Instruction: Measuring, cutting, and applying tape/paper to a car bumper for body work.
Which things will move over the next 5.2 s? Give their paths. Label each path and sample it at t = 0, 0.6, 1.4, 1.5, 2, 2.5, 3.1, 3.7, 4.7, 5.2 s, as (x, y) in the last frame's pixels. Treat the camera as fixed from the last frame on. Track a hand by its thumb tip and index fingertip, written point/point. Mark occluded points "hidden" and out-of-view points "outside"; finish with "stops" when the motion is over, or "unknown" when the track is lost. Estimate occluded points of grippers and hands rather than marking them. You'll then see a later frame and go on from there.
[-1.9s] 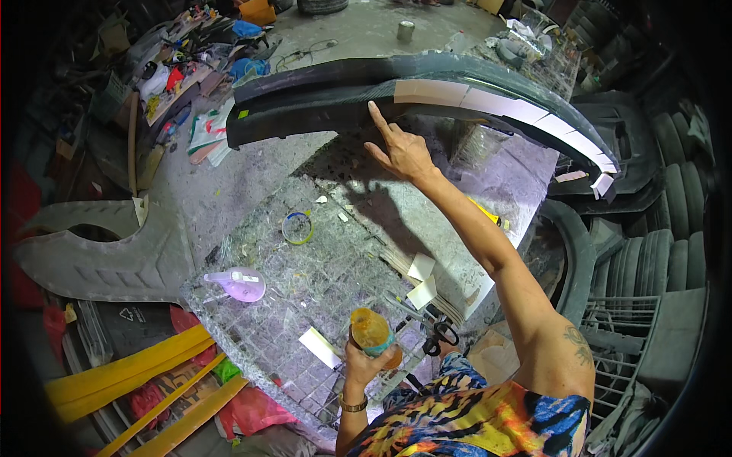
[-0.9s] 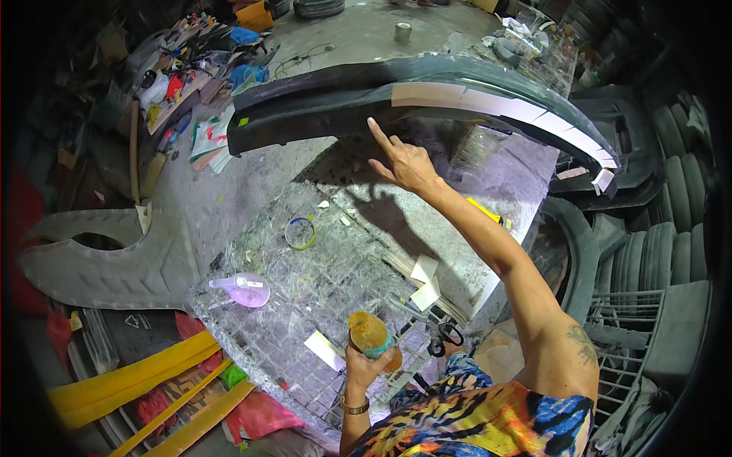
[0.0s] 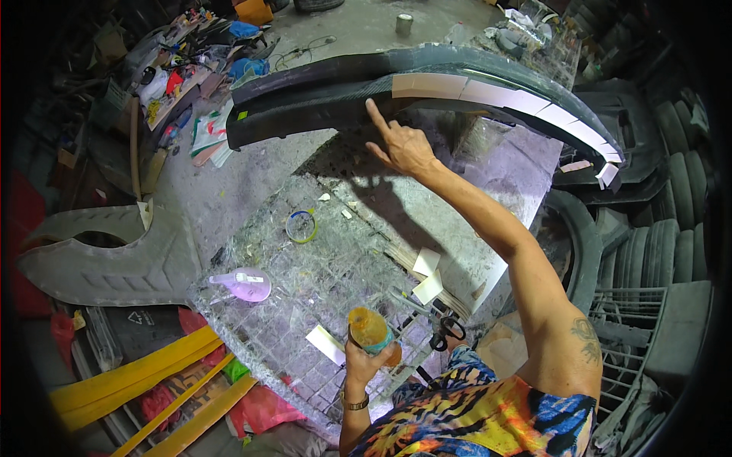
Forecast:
plastic bottle of amber glue: (373, 335) (353, 313) (420, 250) (424, 248) (428, 243) (424, 253) (440, 250) stops
small yellowish bottle cap: hidden (482, 232) (489, 228) (490, 228) (495, 225) (437, 220) (448, 240) (456, 255) stops
left hand: (394, 344)/(375, 326) (376, 317)/(349, 302) (439, 248)/(406, 230) (443, 244)/(411, 224) (443, 241)/(415, 215) (430, 252)/(398, 230) (437, 351)/(433, 352) outside (456, 355)/(455, 347) (396, 301)/(396, 303)
right hand: (372, 150)/(374, 107) (462, 284)/(468, 248) (455, 239)/(446, 216) (458, 239)/(448, 216) (480, 237)/(485, 199) (434, 219)/(433, 180) (449, 240)/(449, 215) (469, 256)/(482, 230) (495, 312)/(507, 294) (513, 315)/(521, 301)

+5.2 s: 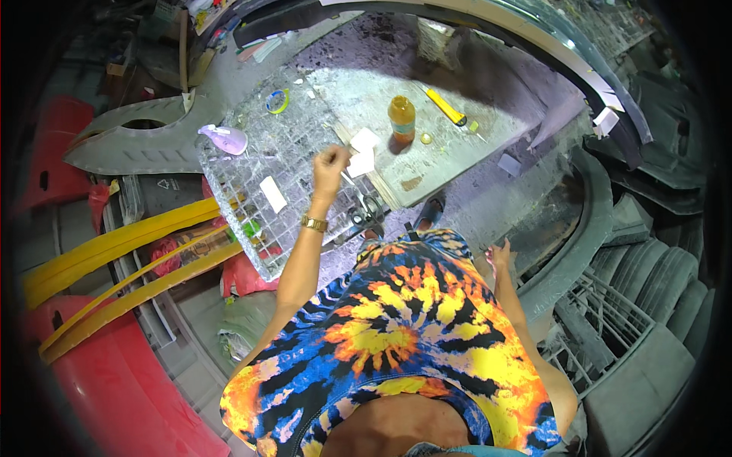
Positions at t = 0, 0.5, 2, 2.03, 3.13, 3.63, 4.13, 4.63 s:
white and brown cardboard piece: (360, 165) (360, 165) (360, 165) (362, 172) (405, 175) (404, 177) (407, 171) (374, 100)
left hand: (345, 151)/(347, 155) (201, 431)/(219, 433) (359, 181)/(340, 152) (361, 183)/(340, 153) (397, 196)/(373, 166) (385, 194)/(383, 184) (393, 195)/(393, 180) (360, 115)/(359, 114)
right hand: (490, 244)/(504, 236) (486, 204)/(496, 192) (479, 215)/(486, 198) (469, 208)/(476, 188) (418, 170)/(432, 137) (420, 174)/(434, 147) (422, 172)/(437, 147) (442, 165)/(450, 149)

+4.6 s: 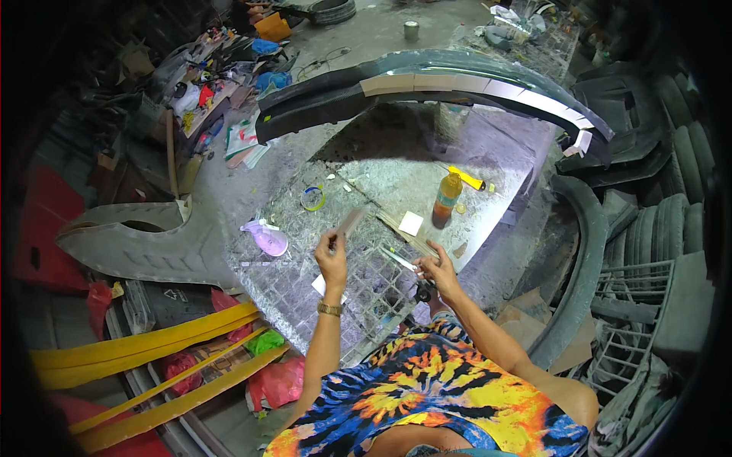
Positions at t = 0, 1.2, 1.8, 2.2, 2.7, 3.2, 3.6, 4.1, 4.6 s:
white and brown cardboard piece: (349, 222) (336, 204) (363, 251) (400, 262) (406, 263) (380, 251) (351, 216) (378, 261) (394, 252)
black-handled scissors: (413, 272) (408, 278) (431, 287) (433, 303) (426, 290) (436, 293) (411, 275) (410, 277) (392, 267)
left hand: (341, 235)/(340, 234) (323, 218)/(322, 210) (358, 260)/(350, 254) (384, 263)/(382, 260) (393, 265)/(390, 261) (383, 255)/(381, 250) (351, 222)/(335, 218) (372, 276)/(370, 264) (382, 258)/(385, 255)
right hand: (422, 259)/(426, 242) (419, 301)/(418, 272) (429, 307)/(440, 271) (432, 324)/(443, 286) (425, 316)/(435, 279) (431, 321)/(445, 278) (420, 295)/(418, 257) (423, 289)/(419, 258) (444, 281)/(459, 259)

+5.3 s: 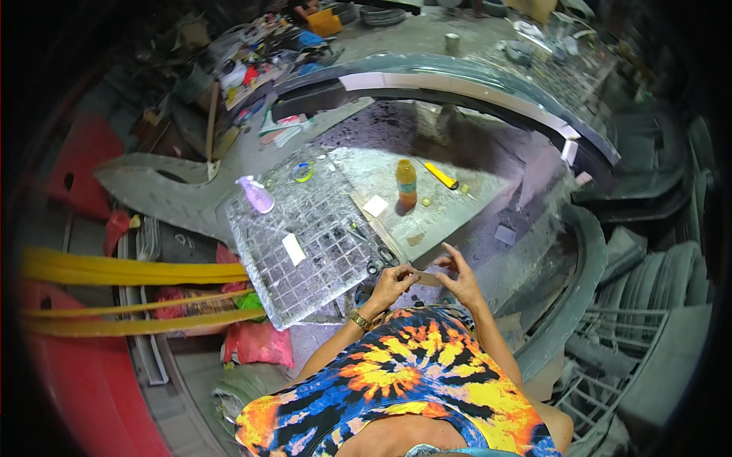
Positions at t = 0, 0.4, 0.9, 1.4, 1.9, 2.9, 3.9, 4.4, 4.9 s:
white and brown cardboard piece: (426, 278) (373, 260) (364, 259) (363, 263) (371, 255) (384, 264) (375, 257) stops
left hand: (416, 276)/(416, 276) (370, 258)/(372, 260) (322, 180)/(323, 172) (331, 110)/(319, 88) (327, 105)/(315, 83) (337, 103)/(323, 79) stops
right hand: (438, 272)/(445, 244) (385, 261)/(382, 230) (371, 263)/(384, 237) (370, 268)/(388, 247) (378, 262)/(396, 240) (387, 270)/(410, 249) (382, 262)/(404, 240) stops

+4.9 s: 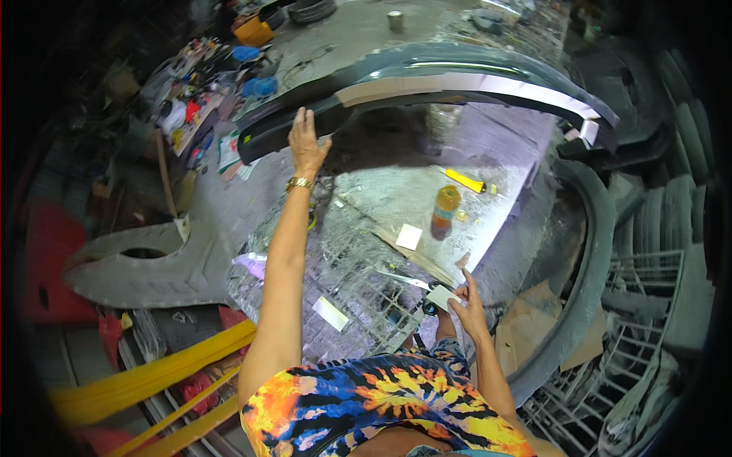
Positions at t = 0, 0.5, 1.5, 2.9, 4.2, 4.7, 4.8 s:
white and brown cardboard piece: (441, 297) (436, 296) (441, 297) (314, 90) (331, 98) stops
right hand: (452, 301)/(465, 270) (443, 299)/(457, 268) (449, 301)/(461, 269) (317, 78)/(295, 60) (339, 87)/(317, 73) stops

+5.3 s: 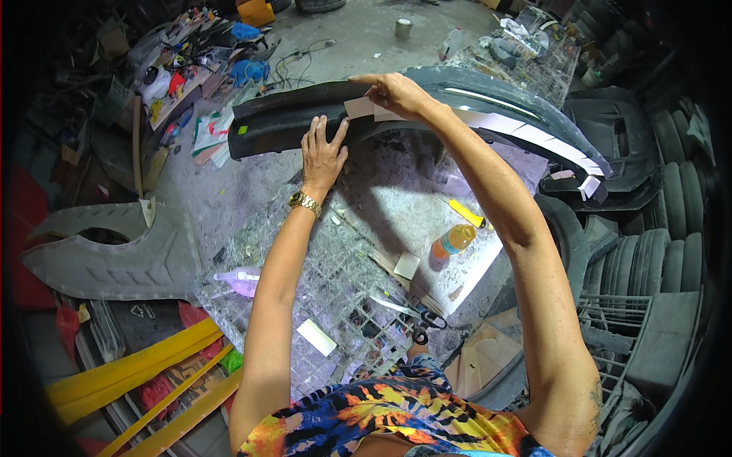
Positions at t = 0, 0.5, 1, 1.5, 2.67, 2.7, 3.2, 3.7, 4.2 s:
white and brown cardboard piece: (359, 107) (358, 149) (370, 279) (378, 290) (416, 298) (415, 298) (392, 270) (345, 190) (347, 104)
black-handled scissors: (411, 312) (411, 312) (412, 309) (419, 325) (428, 333) (428, 333) (428, 287) (433, 292) (433, 292)
left hand: (344, 147)/(347, 118) (357, 156)/(354, 138) (372, 283)/(372, 277) (379, 292)/(378, 288) (418, 302)/(420, 294) (418, 301)/(420, 294) (395, 279)/(395, 267) (346, 197)/(344, 191) (338, 108)/(336, 112)
right hand: (372, 96)/(352, 77) (374, 136)/(341, 105) (429, 321)/(433, 303) (421, 346)/(430, 321) (416, 358)/(428, 324) (415, 358)/(428, 324) (428, 315)/(444, 282) (428, 269)/(431, 245) (396, 305)/(395, 292)

